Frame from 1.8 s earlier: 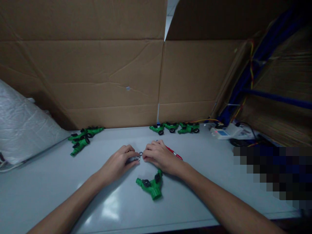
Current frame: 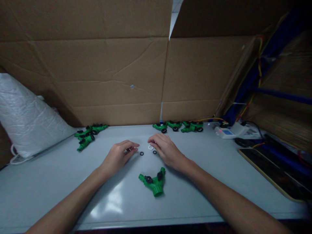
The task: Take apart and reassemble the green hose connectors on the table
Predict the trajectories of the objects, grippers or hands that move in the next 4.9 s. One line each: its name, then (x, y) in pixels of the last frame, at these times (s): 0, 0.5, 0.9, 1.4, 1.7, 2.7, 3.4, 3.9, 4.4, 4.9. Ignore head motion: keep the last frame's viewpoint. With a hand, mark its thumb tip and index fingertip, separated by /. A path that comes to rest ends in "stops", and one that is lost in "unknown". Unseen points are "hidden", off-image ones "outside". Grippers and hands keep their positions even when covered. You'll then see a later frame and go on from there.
left hand: (137, 150)/(139, 148) (135, 148)/(134, 151) (135, 150)/(138, 148) (136, 149)/(139, 149) (136, 149)/(140, 147) (140, 154)/(145, 151) (130, 145)/(133, 144) (115, 138)/(113, 131) (114, 137)/(111, 128) (145, 177)/(149, 171)
right hand: (152, 144)/(149, 146) (151, 145)/(152, 146) (151, 145)/(151, 146) (151, 145)/(151, 147) (150, 145)/(151, 147) (166, 169)/(163, 173) (165, 173)/(160, 178) (164, 174)/(160, 178) (164, 176)/(159, 179) (161, 176)/(157, 179)

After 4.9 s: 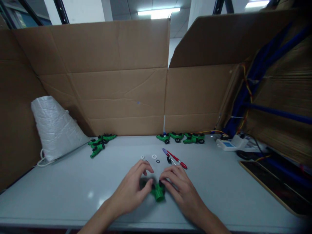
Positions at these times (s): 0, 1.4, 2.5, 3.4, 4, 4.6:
green Y-shaped hose connector: (158, 191) (151, 175) (151, 177) stops
small purple-handled screwdriver: (168, 155) (168, 155) (170, 156) (172, 149) (163, 145) (157, 154)
left hand: (150, 181)/(153, 175) (156, 173)/(155, 171) (139, 142)/(138, 145) (161, 176)/(160, 168) (155, 173)/(154, 168) (156, 173)/(152, 172)
right hand: (165, 181)/(161, 183) (157, 170)/(157, 171) (163, 146)/(166, 147) (169, 140)/(171, 142) (163, 141)/(161, 137) (156, 150)/(155, 146)

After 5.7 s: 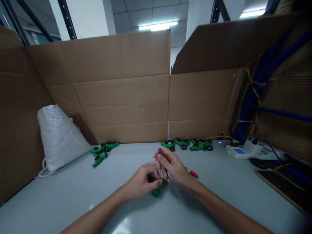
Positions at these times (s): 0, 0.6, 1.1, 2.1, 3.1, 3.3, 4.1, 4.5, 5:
left hand: (165, 181)/(158, 184) (165, 183)/(158, 184) (166, 183)/(157, 185) (165, 183)/(158, 184) (166, 185)/(157, 184) (166, 184)/(157, 184) (166, 185)/(156, 185) (166, 185)/(157, 185) (168, 187)/(158, 186)

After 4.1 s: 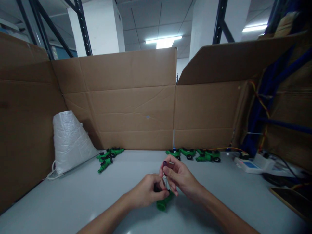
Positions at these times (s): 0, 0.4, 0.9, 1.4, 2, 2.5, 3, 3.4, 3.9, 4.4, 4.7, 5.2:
right hand: (164, 168)/(165, 170) (166, 163)/(161, 168) (166, 166)/(164, 167) (163, 171)/(169, 167) (164, 170)/(169, 169) (166, 167)/(165, 169) (163, 169)/(168, 168) (167, 164)/(162, 166) (163, 170)/(162, 172) (163, 168)/(162, 162) (167, 165)/(160, 161) (164, 167)/(167, 165)

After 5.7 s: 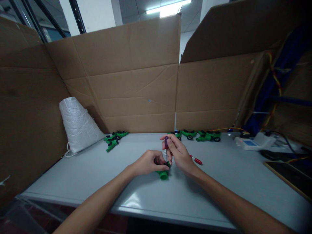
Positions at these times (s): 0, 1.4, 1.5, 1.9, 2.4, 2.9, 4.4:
small purple-handled screwdriver: (166, 147) (166, 148) (169, 144) (174, 143) (177, 143) (182, 137) (172, 143)
left hand: (169, 170)/(163, 166) (170, 171)/(164, 167) (169, 167)/(163, 165) (152, 145)/(151, 147) (155, 154)/(157, 154) (152, 149)/(154, 148) (150, 149)/(152, 148)
right hand: (168, 140)/(163, 141) (163, 144)/(167, 143) (167, 139)/(169, 140) (171, 142)/(173, 142) (173, 141)/(177, 144) (177, 134)/(180, 138) (169, 144)/(173, 147)

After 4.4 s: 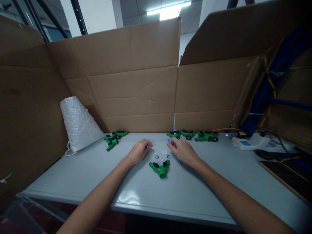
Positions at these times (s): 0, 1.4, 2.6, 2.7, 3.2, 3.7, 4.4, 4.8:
right hand: (168, 144)/(172, 147) (169, 148)/(173, 150) stops

